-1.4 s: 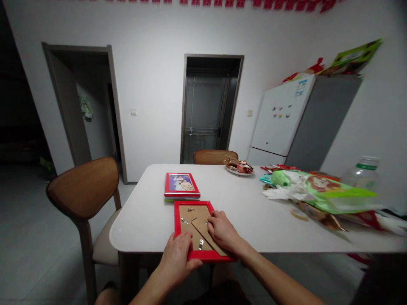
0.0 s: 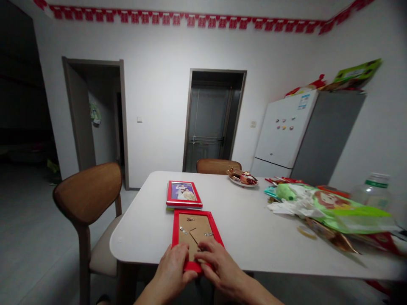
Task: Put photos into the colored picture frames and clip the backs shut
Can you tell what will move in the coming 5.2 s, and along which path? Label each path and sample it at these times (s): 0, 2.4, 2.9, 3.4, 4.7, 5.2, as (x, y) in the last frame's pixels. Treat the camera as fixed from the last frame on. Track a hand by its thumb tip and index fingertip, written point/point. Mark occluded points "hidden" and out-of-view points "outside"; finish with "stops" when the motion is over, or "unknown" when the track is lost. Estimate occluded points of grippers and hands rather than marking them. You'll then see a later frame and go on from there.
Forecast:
red picture frame with red-dress couple photo: (198, 236) (195, 239) (196, 248) (210, 232) (246, 231) (246, 231)
brown backing board with clips: (197, 236) (196, 241) (197, 249) (209, 230) hidden hidden
right hand: (204, 264)/(197, 262) (191, 223)/(190, 222) (193, 218)/(193, 218) (220, 238)/(214, 240) (205, 210)/(205, 205) (182, 215)/(181, 212)

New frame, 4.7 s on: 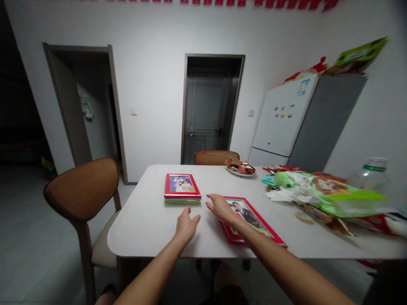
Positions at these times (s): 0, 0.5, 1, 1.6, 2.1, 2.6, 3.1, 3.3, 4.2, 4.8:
red picture frame for purple photo: (182, 185) (181, 194) (195, 219) (193, 236) stops
brown backing board with clips: hidden hidden (193, 219) (193, 236) (193, 237) (191, 237) (190, 238) (190, 237) (190, 236) (188, 231)
left hand: (198, 217)/(192, 208) (174, 202)/(176, 201) (204, 246)/(208, 227) (197, 279)/(197, 251) (188, 280)/(186, 251) (190, 280)/(184, 248) (188, 281)/(184, 247) (187, 280)/(185, 249) (187, 278)/(185, 254) (183, 258)/(180, 238)
right hand: (204, 202)/(203, 196) (180, 208)/(179, 204) (211, 201)/(203, 199) (211, 232)/(206, 222) (207, 228)/(205, 229) (189, 217)/(189, 218) (181, 220)/(180, 218) (175, 229)/(172, 228) (189, 256)/(186, 252) (196, 236)/(191, 223)

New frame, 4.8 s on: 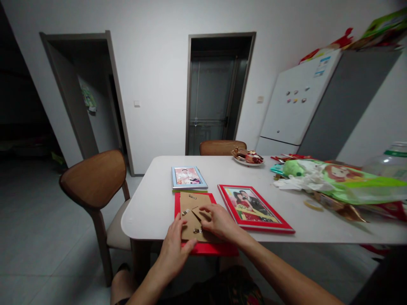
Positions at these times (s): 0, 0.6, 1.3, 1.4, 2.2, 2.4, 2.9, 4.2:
red picture frame for purple photo: (202, 222) (201, 221) (205, 214) (204, 212) (204, 219) stops
brown backing board with clips: (197, 216) (155, 217) (152, 220) stops
purple wedding photo with cream back: hidden (199, 219) (203, 210) (202, 208) (173, 217) (174, 218) (173, 217) (202, 215)
left hand: (192, 240)/(189, 223) (144, 220)/(143, 213) (195, 228)/(192, 209) (207, 232)/(207, 210) (159, 231)/(158, 219) (158, 232)/(157, 220) (182, 242)/(183, 220) (192, 244)/(191, 226)
right hand: (204, 221)/(198, 209) (217, 217)/(215, 210) (216, 205)/(218, 191) (213, 203)/(216, 188) (218, 212)/(215, 205) (218, 213)/(216, 208) (189, 215)/(187, 199) (211, 204)/(206, 202)

